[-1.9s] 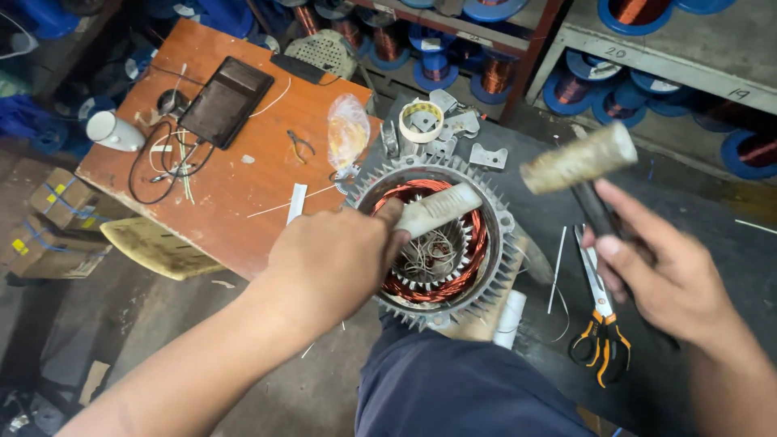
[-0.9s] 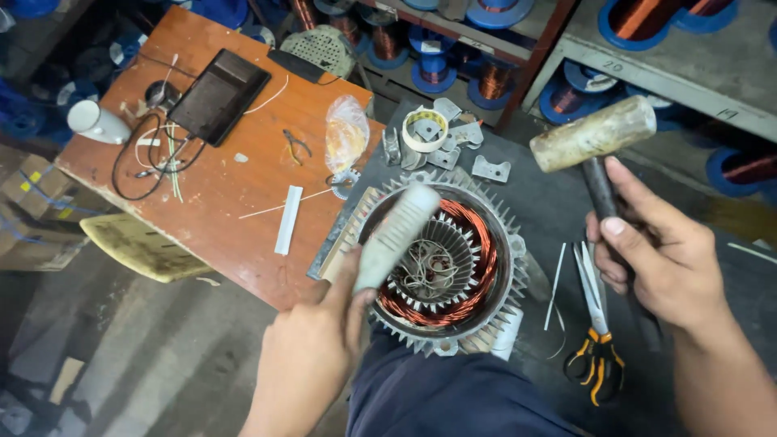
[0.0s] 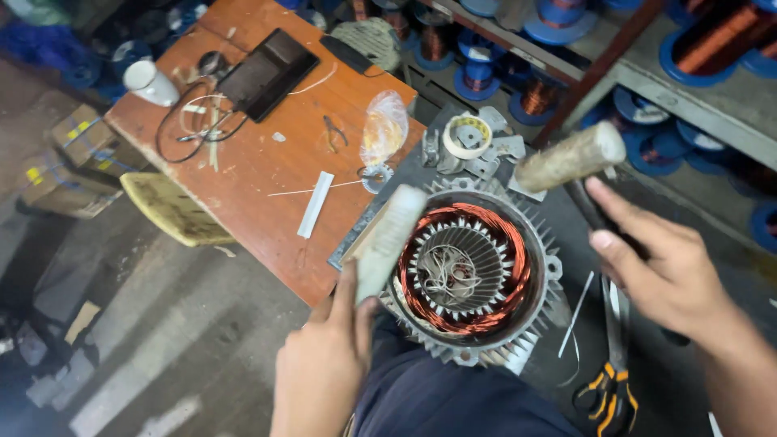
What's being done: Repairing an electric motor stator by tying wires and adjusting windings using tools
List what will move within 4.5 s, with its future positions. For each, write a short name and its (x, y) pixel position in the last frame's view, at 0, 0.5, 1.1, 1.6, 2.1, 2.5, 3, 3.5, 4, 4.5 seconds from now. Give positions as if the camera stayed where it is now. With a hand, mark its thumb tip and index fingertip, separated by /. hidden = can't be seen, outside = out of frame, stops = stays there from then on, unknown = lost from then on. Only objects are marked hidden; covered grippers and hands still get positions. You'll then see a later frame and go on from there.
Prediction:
mallet with black handle: (585, 194) (496, 184) (463, 199) (435, 284) (454, 322) (487, 358) (557, 332) (664, 301) (711, 348) (690, 356)
white plastic winding tool: (386, 243) (389, 248) (385, 240) (235, 228) (286, 249) (300, 232) (308, 217) (302, 234) stops
left hand: (380, 308)/(357, 264) (350, 273)/(353, 235) (358, 279)/(353, 236) (222, 261)/(227, 236) (285, 278)/(277, 254) (301, 264)/(289, 242) (303, 223)/(296, 201) (447, 303)/(458, 275) (278, 285)/(283, 273) (416, 212)/(422, 201)
right hand: (597, 240)/(594, 187) (525, 238)/(511, 180) (485, 256)/(471, 201) (480, 336)/(443, 292) (501, 385)/(458, 332) (539, 416)/(497, 362) (576, 402)/(556, 343) (647, 351)/(663, 314) (693, 377)/(719, 359) (567, 351)/(577, 335)

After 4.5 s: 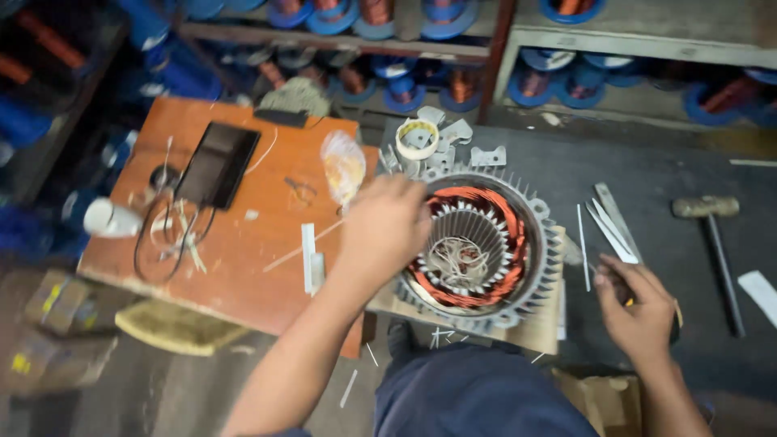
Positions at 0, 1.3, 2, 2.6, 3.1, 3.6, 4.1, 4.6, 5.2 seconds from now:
white insulation paper strip: (760, 295) (760, 295) (760, 295) (760, 295) (721, 252) (684, 210) (570, 179) (388, 129) (398, 142)
finned motor stator with copper windings: (467, 248) (467, 248) (467, 248) (467, 248) (467, 248) (467, 248) (450, 224) (421, 190) (427, 191)
left hand: (416, 209)/(416, 198) (327, 212)/(335, 203) (337, 307)/(341, 297) (342, 315)/(337, 298) (313, 320)/(301, 309) (316, 271)/(313, 253) (406, 195)/(403, 178) (411, 190)/(407, 160) (391, 169)/(395, 156)
right hand: (602, 274)/(604, 257) (622, 248)/(615, 241) (587, 285)/(581, 272) (671, 295)/(662, 280) unknown

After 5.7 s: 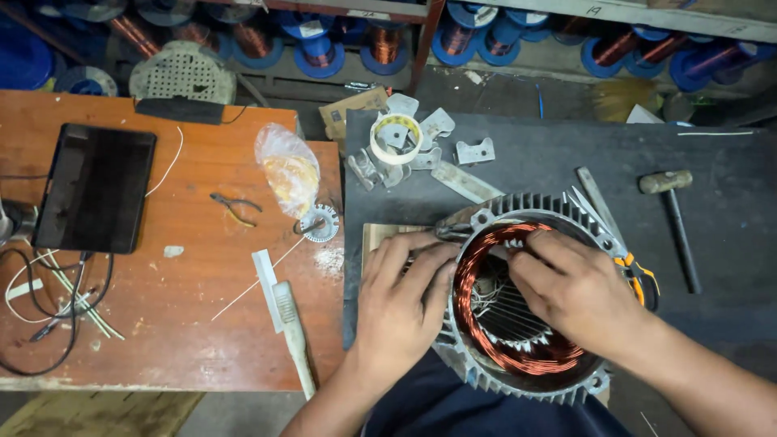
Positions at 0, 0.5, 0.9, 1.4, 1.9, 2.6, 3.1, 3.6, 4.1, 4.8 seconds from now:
white insulation paper strip: (500, 252) (483, 268) (482, 277) hidden hidden hidden hidden hidden hidden hidden
finned motor stator with copper windings: (532, 300) (526, 300) (534, 306) (553, 313) (548, 314) (543, 313) (544, 308) (554, 313) (566, 325) (574, 330)
left hand: (449, 264)/(453, 247) (443, 264)/(450, 249) (444, 262)/(451, 247) (496, 288)/(481, 276) (479, 305)/(477, 297) (474, 309)/(470, 294) (468, 310)/(464, 294) (478, 321)/(469, 310) (479, 340)/(471, 313) (490, 359)/(470, 317)
right hand: (509, 266)/(518, 269) (523, 268)/(510, 271) (491, 271)/(477, 263) (512, 253)/(502, 252) (486, 255)/(476, 262) (520, 264)/(494, 259) (499, 251)/(481, 257) (504, 254)/(490, 276) (502, 257)/(486, 275) (518, 266)/(503, 267)

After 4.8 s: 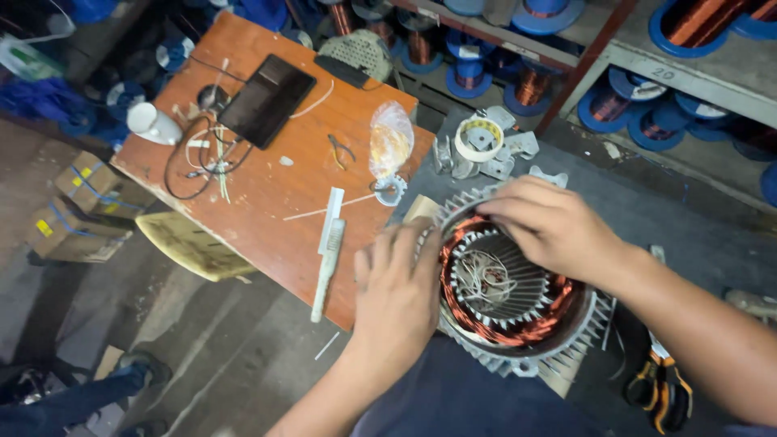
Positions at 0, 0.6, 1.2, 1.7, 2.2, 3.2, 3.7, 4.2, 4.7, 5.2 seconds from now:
finned motor stator with copper windings: (510, 279) (526, 294) (517, 295) (506, 286) (570, 321) (553, 355) (540, 340) (534, 329) (527, 316) (550, 328)
left hand: (435, 268)/(436, 228) (452, 240)/(453, 231) (452, 250)/(455, 241) (371, 258)/(381, 237) (365, 274)/(370, 265) (445, 241)/(448, 223) (460, 259)/(461, 226) (454, 247)/(455, 218) (406, 234)/(415, 218) (342, 276)/(319, 254)
right hand: (495, 219)/(481, 209) (500, 228)/(508, 224) (508, 231)/(505, 229) (541, 192)/(537, 185) (510, 205)/(513, 199) (502, 221)/(527, 228) (512, 228)/(520, 226) (512, 216)/(516, 214) (532, 206)/(533, 200) (528, 202)/(531, 203)

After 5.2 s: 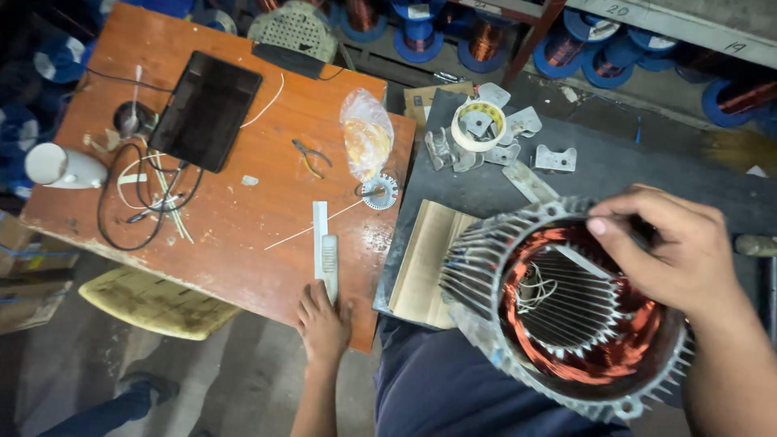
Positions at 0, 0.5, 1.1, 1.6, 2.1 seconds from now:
finned motor stator with copper windings: (573, 303) (616, 331) (592, 316) (581, 307) (470, 303)
left hand: (351, 300)/(318, 283) (363, 304)/(326, 287) (366, 303)/(326, 283) (371, 308)/(334, 287) (346, 303)/(330, 296)
right hand: (594, 220)/(595, 219) (599, 227)/(600, 219) (621, 236)/(620, 231) (613, 225)/(613, 222) outside

